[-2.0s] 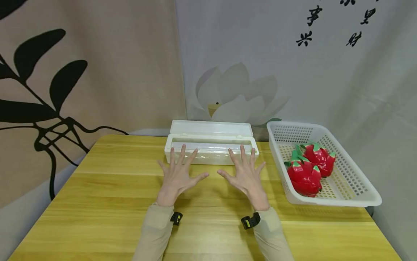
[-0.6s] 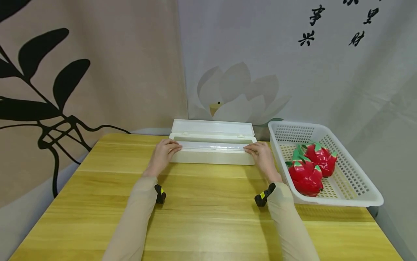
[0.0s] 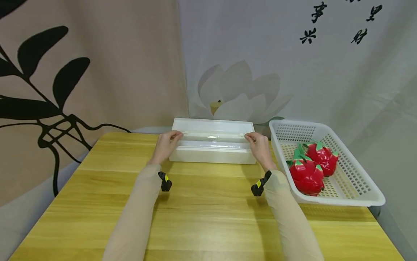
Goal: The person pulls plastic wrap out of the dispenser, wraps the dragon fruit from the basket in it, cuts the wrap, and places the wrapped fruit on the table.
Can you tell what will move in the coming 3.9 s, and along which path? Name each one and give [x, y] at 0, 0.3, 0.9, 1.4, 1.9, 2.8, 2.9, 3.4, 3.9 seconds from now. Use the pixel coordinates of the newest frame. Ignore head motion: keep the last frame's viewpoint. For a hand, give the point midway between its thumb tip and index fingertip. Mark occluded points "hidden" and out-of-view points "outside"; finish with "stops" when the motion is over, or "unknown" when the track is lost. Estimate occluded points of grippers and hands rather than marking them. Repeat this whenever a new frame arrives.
clear plastic wrap sheet: [214, 141] [214, 141] [213, 139] [213, 137] [213, 134] [214, 129] [214, 128] [214, 125] [215, 122]
left hand: [179, 135] [179, 133] [177, 129] [176, 125] [176, 120] [173, 110] [172, 108] [172, 101] [170, 94]
right hand: [241, 136] [241, 135] [242, 131] [243, 126] [245, 122] [247, 112] [247, 110] [250, 104] [253, 97]

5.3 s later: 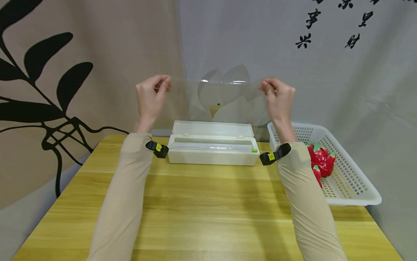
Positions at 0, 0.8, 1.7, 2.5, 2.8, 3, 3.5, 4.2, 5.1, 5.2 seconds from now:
clear plastic wrap sheet: [215, 115] [215, 111] [216, 107] [218, 121] [218, 137] [216, 152] [215, 178] [215, 193] [214, 200] [214, 200]
left hand: [167, 78] [164, 69] [160, 59] [154, 87] [149, 123] [144, 152] [148, 208] [154, 243] [161, 255] [161, 254]
right hand: [258, 81] [264, 72] [269, 62] [283, 92] [287, 132] [288, 168] [280, 223] [269, 245] [258, 249] [258, 250]

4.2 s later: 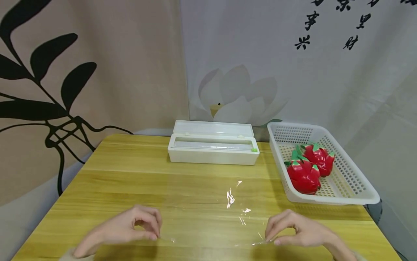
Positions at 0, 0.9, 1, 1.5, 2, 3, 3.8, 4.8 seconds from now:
clear plastic wrap sheet: [214, 191] [213, 198] [213, 198] [213, 201] [215, 202] stops
left hand: [153, 239] [160, 252] [160, 251] [162, 253] [172, 250] [172, 243] stops
right hand: [267, 242] [256, 247] [256, 248] [258, 247] [262, 252] [293, 160] [291, 172] [291, 169]

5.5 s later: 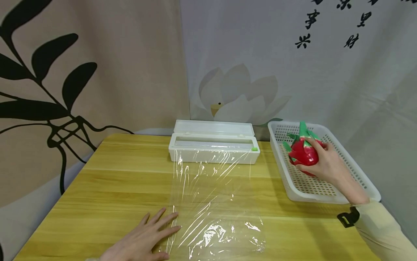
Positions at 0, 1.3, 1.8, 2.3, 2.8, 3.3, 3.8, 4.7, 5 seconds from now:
clear plastic wrap sheet: [214, 204] [214, 204] [214, 204] [214, 204] [214, 204] [214, 204] [214, 204] [213, 201] [213, 195]
red dragon fruit with long green tips: [304, 153] [237, 175] [220, 198] [217, 203] stops
left hand: [173, 241] [173, 241] [173, 240] [173, 241] [174, 242] [169, 250] [168, 254] [172, 237] [174, 227]
right hand: [298, 153] [233, 181] [217, 207] [214, 213] [214, 212] [235, 207] [247, 237] [247, 231] [246, 216]

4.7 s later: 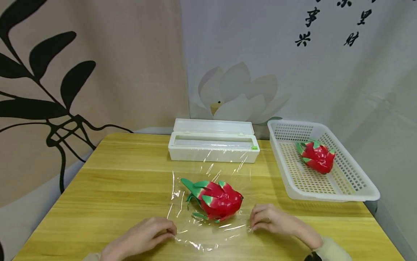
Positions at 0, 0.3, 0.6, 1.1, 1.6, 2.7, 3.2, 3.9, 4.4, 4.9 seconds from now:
clear plastic wrap sheet: [212, 199] [212, 194] [212, 190] [213, 187] [213, 187] [214, 180] [214, 177] [214, 174] [215, 171] [215, 169]
red dragon fruit with long green tips: [218, 200] [218, 200] [218, 200] [217, 200] [217, 200] [218, 190] [218, 184] [219, 179] [219, 175] [218, 172]
left hand: [172, 236] [174, 226] [175, 217] [187, 194] [202, 190] [205, 182] [204, 183] [208, 180] [209, 174] [207, 171]
right hand: [247, 230] [245, 215] [239, 205] [235, 198] [234, 196] [229, 185] [230, 179] [228, 177] [227, 170] [225, 167]

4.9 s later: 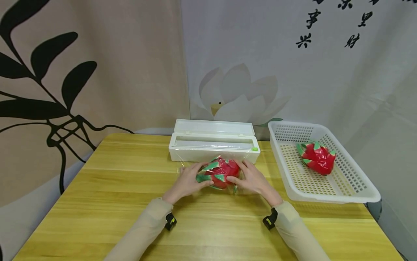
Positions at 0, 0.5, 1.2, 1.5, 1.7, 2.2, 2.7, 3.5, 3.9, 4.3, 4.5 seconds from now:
left hand: [208, 172] [205, 172] [203, 166] [203, 162] [208, 158] [239, 146] [249, 149] [251, 152] [250, 152] [248, 150] [246, 150]
right hand: [225, 168] [229, 165] [240, 157] [250, 147] stops

